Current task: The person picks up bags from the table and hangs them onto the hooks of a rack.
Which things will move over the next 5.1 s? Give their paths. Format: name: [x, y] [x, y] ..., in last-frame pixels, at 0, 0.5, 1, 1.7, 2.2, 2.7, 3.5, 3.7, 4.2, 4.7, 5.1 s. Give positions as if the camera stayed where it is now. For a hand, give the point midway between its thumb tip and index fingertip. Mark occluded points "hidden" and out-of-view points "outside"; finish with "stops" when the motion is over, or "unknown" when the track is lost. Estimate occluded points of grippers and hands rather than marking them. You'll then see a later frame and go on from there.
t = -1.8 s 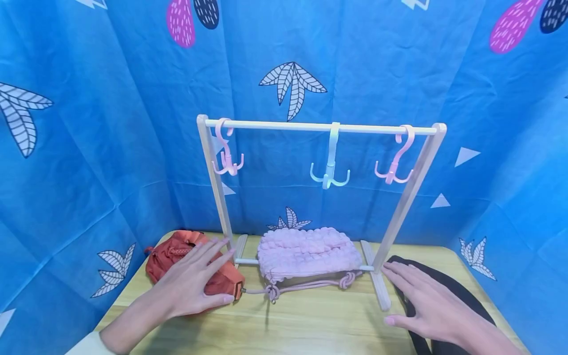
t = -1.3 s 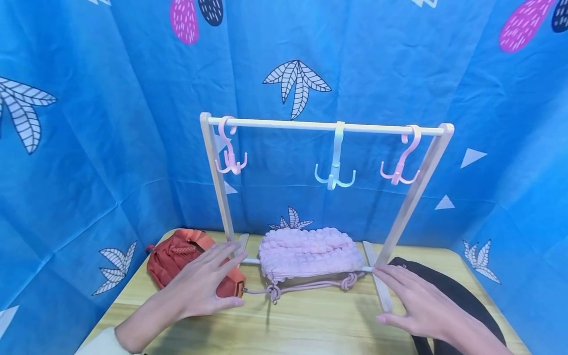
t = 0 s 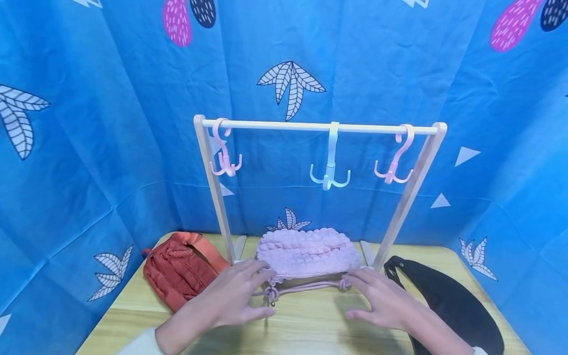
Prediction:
left hand: [272, 291] [281, 296] [292, 301] [299, 302] [301, 306] [303, 303] [304, 290] [304, 292] [303, 291] [301, 293] [299, 298]
right hand: [341, 296] [333, 298] [327, 297] [321, 297] [320, 293] [322, 289] [320, 289] [322, 289] stops

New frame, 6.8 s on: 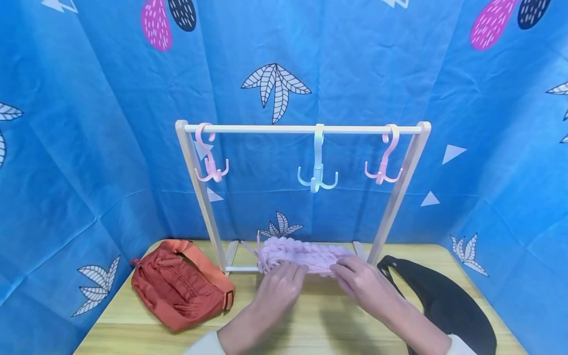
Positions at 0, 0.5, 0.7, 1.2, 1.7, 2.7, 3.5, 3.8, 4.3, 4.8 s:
pink quilted handbag: [307, 258] [313, 257] [316, 257] [322, 259] [336, 274] [359, 291] [372, 283] [375, 279] [381, 267] [383, 258]
left hand: [298, 271] [299, 263] [302, 261] [310, 252] [317, 243] [343, 227] [350, 222] [352, 214] [357, 199] [363, 186]
right hand: [329, 273] [334, 265] [337, 260] [345, 251] [356, 245] [380, 226] [393, 212] [398, 204] [404, 188] [410, 176]

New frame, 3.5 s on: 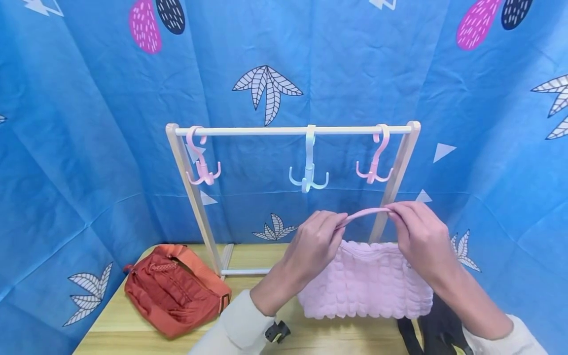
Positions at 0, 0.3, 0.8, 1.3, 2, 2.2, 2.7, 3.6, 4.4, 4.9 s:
pink quilted handbag: [366, 282] [368, 278] [374, 266] [376, 257] [377, 252] [377, 251] [375, 253] [366, 260] stops
left hand: [343, 222] [345, 214] [350, 199] [355, 186] [356, 176] [356, 177] [355, 178] [352, 184] [353, 190] [342, 193]
right hand: [385, 211] [390, 203] [395, 187] [401, 175] [400, 165] [399, 164] [396, 167] [391, 179] [390, 186] [392, 193]

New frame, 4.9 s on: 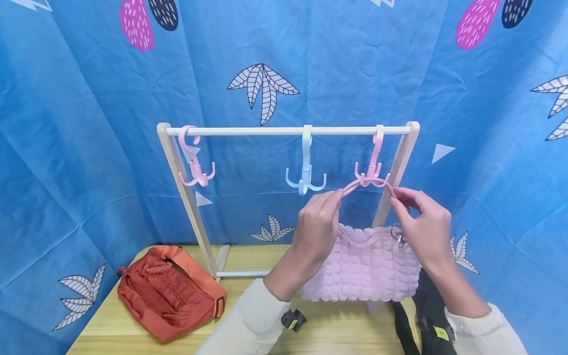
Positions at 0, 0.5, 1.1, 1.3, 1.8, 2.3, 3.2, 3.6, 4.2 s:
pink quilted handbag: [360, 265] [359, 264] [356, 262] [354, 262] [352, 260] stops
left hand: [339, 194] [332, 199] [326, 202] [324, 204] [325, 216] [346, 243] [373, 289] [383, 299] [397, 312]
right hand: [390, 195] [391, 198] [390, 205] [390, 211] [391, 221] [400, 234] [412, 276] [419, 293] [415, 320]

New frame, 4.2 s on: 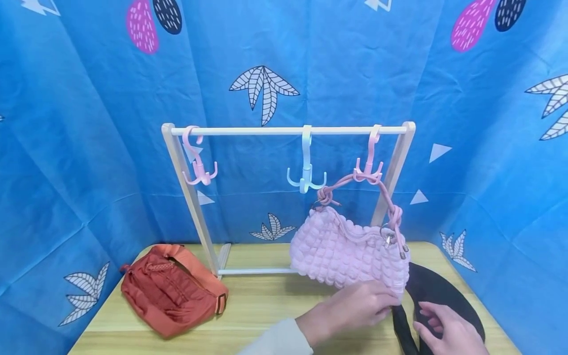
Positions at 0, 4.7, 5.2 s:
black waist bag: [443, 306] [450, 322] [448, 327]
left hand: [395, 307] outside outside

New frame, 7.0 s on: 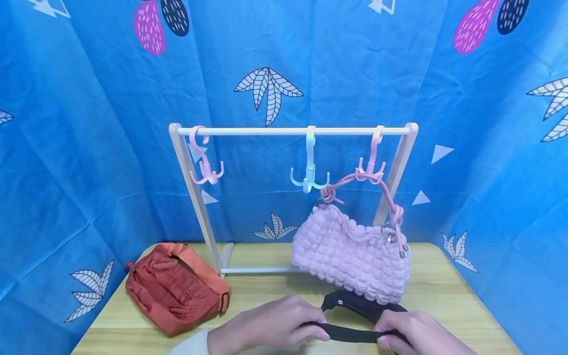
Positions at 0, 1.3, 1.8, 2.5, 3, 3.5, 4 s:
black waist bag: [377, 317] [340, 308] [333, 299] [329, 302] [324, 310] [321, 291] [319, 279]
left hand: [320, 339] [301, 305] [294, 289] [290, 268] [285, 252] [285, 237] [285, 225]
right hand: [377, 342] [357, 305] [347, 291] [346, 276] [340, 262] [340, 249] [339, 236]

